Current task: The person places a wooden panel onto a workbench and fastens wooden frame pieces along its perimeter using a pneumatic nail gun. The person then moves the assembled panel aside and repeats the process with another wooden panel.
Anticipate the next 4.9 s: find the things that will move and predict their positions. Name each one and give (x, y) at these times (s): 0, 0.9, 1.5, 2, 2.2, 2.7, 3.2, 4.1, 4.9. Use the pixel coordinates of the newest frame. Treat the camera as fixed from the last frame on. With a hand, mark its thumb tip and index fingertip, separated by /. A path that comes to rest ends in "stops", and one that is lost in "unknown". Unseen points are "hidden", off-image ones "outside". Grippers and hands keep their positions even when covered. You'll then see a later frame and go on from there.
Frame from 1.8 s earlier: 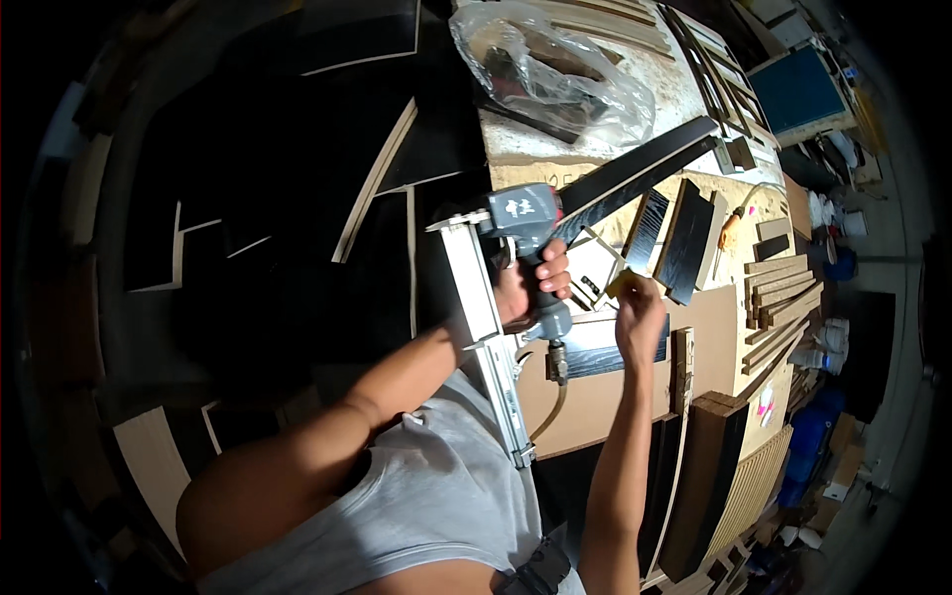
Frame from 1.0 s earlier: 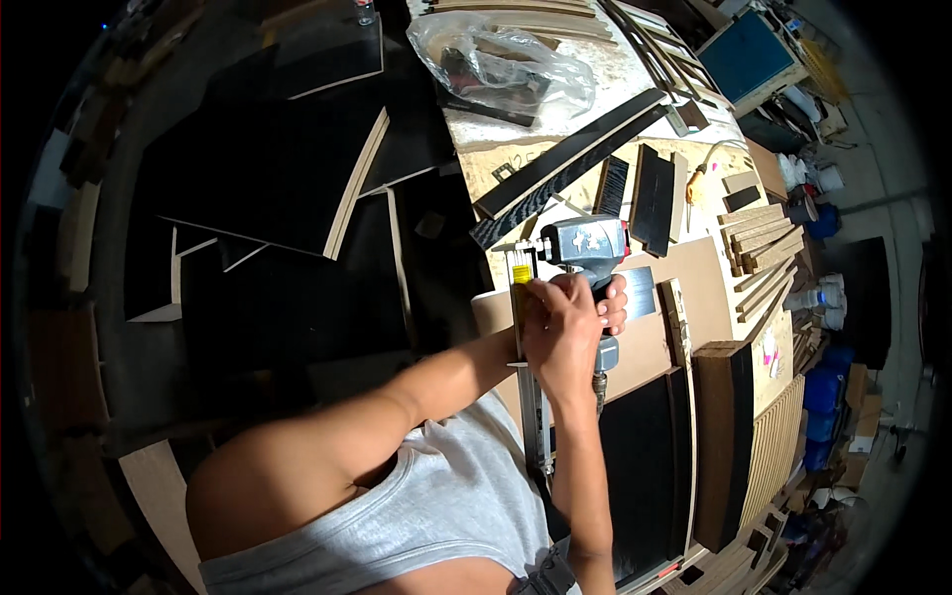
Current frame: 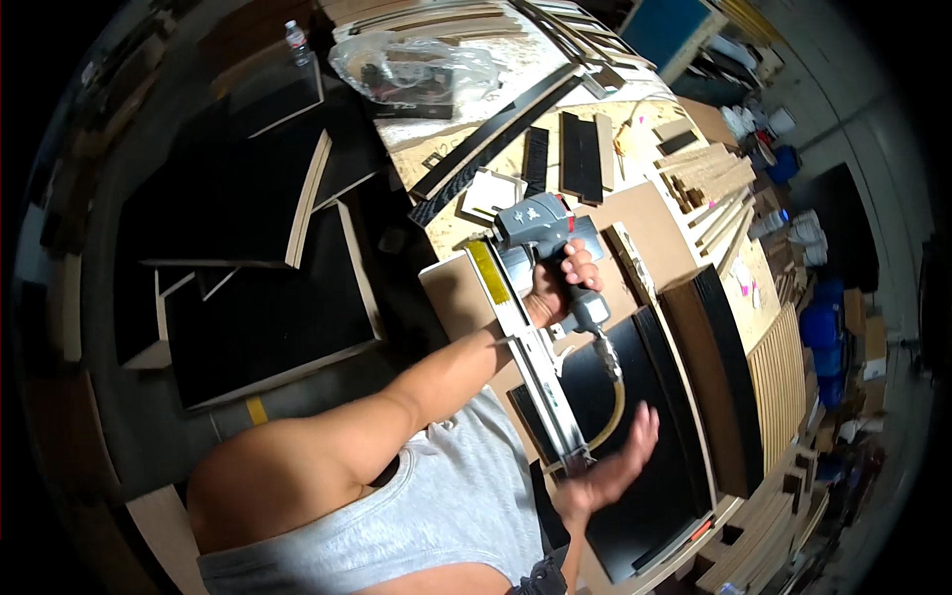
gray pneumatic nail gun: (538, 268) (621, 403) (604, 491) (621, 480) (621, 480) (610, 489) (528, 519) (520, 527) (626, 472)
left hand: (558, 248)/(563, 255) (609, 367)/(614, 397) (622, 334)/(613, 310) (621, 324)/(623, 306) (615, 320)/(622, 305) (624, 322)/(625, 306) (632, 317)/(628, 310) (633, 315)/(631, 305) (626, 322)/(626, 308)
right hand: (573, 468)/(634, 401) (556, 437)/(622, 424) (580, 500)/(589, 499) (600, 489)/(603, 485) (600, 488)/(604, 483) (588, 499)/(589, 496) (510, 536)/(517, 528) (502, 547)/(511, 534) (606, 489)/(608, 490)

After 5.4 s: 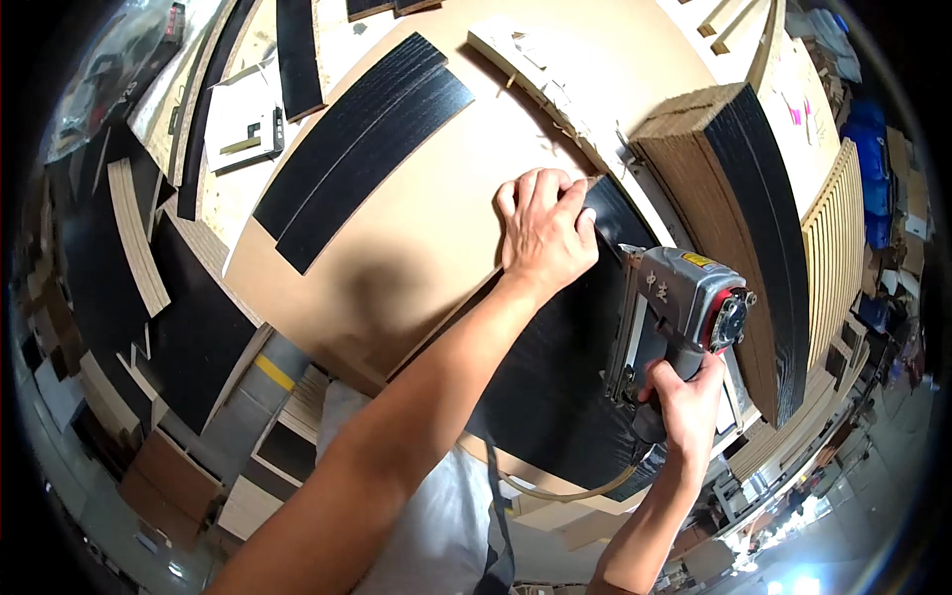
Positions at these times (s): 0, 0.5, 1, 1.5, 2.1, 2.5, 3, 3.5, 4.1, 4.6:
gray pneumatic nail gun: (674, 317) (674, 303) (673, 302) (605, 433) (498, 502) (464, 498) (446, 505) (463, 490) (547, 515) (573, 523)
short black wooden frame strip: (342, 128) (342, 128) (342, 128) (342, 128) (342, 128) (346, 115) (397, 134) (465, 278) (540, 335) (648, 444)
short black wooden frame strip: (367, 161) (367, 161) (367, 161) (367, 161) (367, 161) (377, 140) (381, 133) (451, 255) (526, 326) (541, 351)
left hand: (585, 217)/(586, 187) (588, 220)/(585, 189) (589, 218)/(585, 189) (582, 210)/(582, 182) (569, 208)/(560, 162) (376, 194)/(339, 112) (369, 191)/(366, 141) (435, 282)/(409, 247) (522, 342)/(514, 314) (631, 439)/(634, 424)
right hand: (655, 363)/(661, 357) (658, 350)/(665, 332) (655, 349)/(658, 337) (577, 466)/(598, 447) (468, 519)/(479, 524) (432, 507)/(449, 501) (417, 512)/(426, 508) (429, 500)/(439, 494) (525, 522)/(535, 514) (554, 530)/(559, 526)

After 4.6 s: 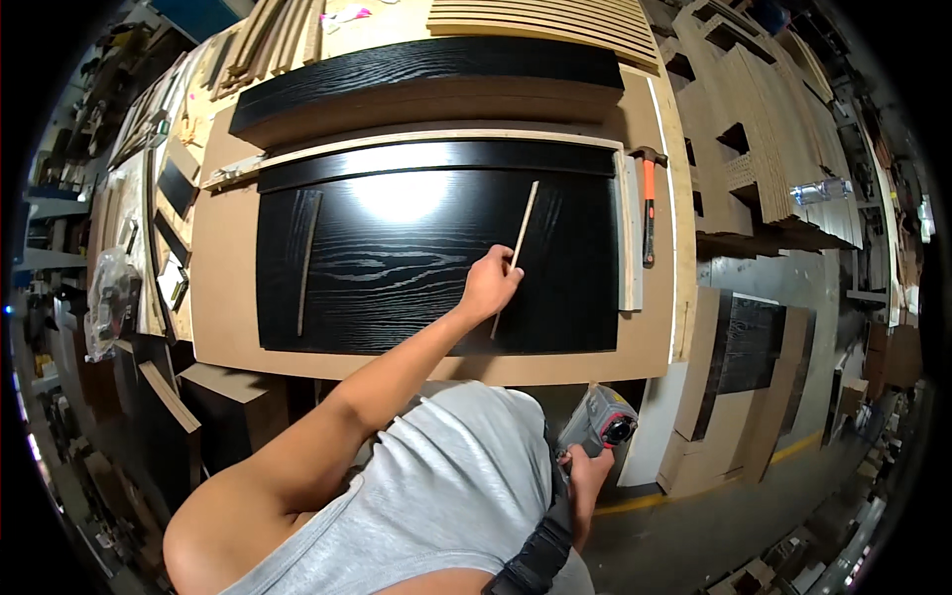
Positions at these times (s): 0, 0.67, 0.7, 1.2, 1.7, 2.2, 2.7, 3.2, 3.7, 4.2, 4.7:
gray pneumatic nail gun: (598, 422) (667, 377) (670, 374) (692, 304) (670, 255) (642, 190) (643, 189) (647, 256) (643, 255) (645, 346) (640, 345)
short black wooden frame strip: (524, 256) (606, 258) (607, 257) (607, 246) stops
left hand: (516, 273)/(507, 260) (603, 302)/(608, 243) (602, 302)/(608, 243) (600, 299)/(610, 234) stops
right hand: (575, 444)/(584, 438) (643, 405)/(648, 393) (646, 400)/(650, 390) (674, 336)/(675, 343) (663, 285)/(663, 288) (642, 213)/(643, 214) (643, 219)/(643, 223) (642, 283)/(642, 282) (640, 291)/(638, 293) (634, 378)/(635, 381) (629, 378)/(629, 381)

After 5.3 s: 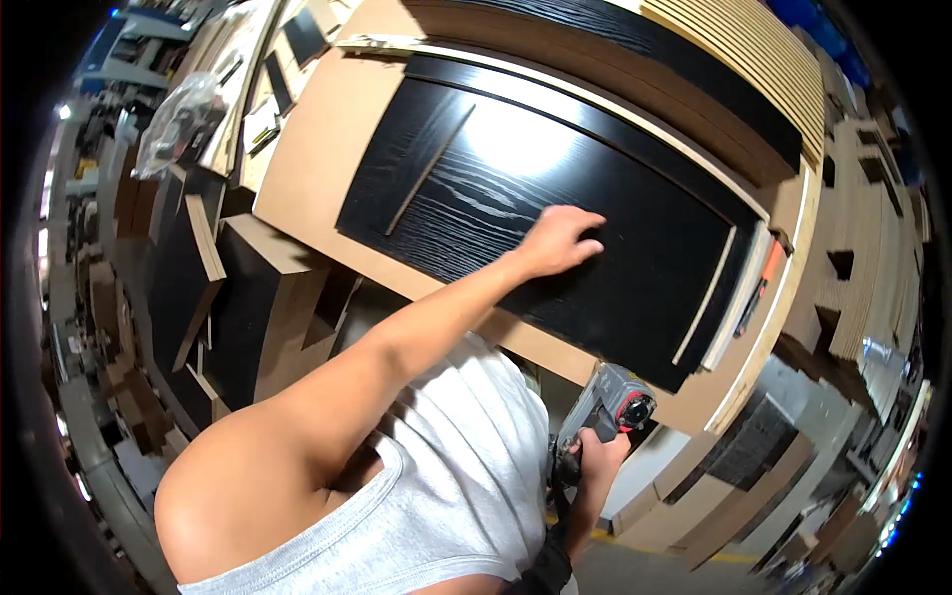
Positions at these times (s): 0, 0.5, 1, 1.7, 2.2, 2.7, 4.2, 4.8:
gray pneumatic nail gun: (611, 409) (520, 326) (439, 266) (446, 172) (446, 101) (429, 73) (423, 197) (405, 196)
short black wooden frame strip: (415, 162) (375, 168) (388, 133) (419, 130) (431, 134) (430, 152) stops
left hand: (596, 249)/(600, 218) (423, 165)/(427, 142) (408, 112)/(402, 91) (415, 106)/(410, 92) (415, 106)/(409, 92) (416, 107)/(408, 91) (368, 210)/(364, 195) (368, 214)/(364, 205)
right hand: (586, 430)/(592, 421) (498, 359)/(505, 352) (412, 306)/(426, 298) (423, 211)/(430, 202) (425, 133)/(438, 126) (416, 94)/(430, 90) (409, 235)/(416, 229) (393, 237)/(402, 227)

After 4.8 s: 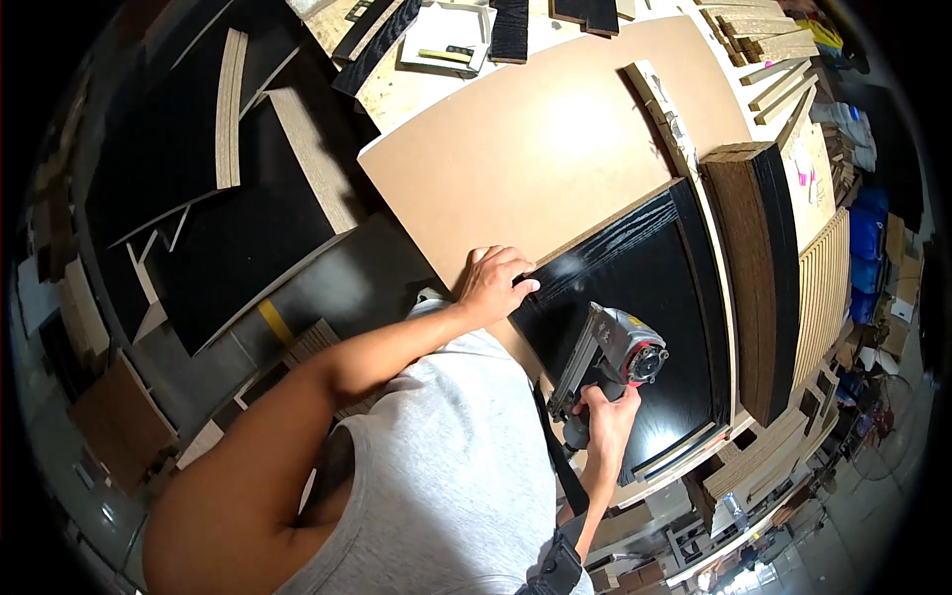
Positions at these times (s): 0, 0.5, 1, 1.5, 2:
gray pneumatic nail gun: (616, 354) (637, 316) (637, 293) (602, 337) (580, 332)
right hand: (589, 388)/(595, 375) (613, 353)/(615, 343) (617, 330)/(618, 326) (583, 374)/(584, 366) (560, 368)/(564, 364)

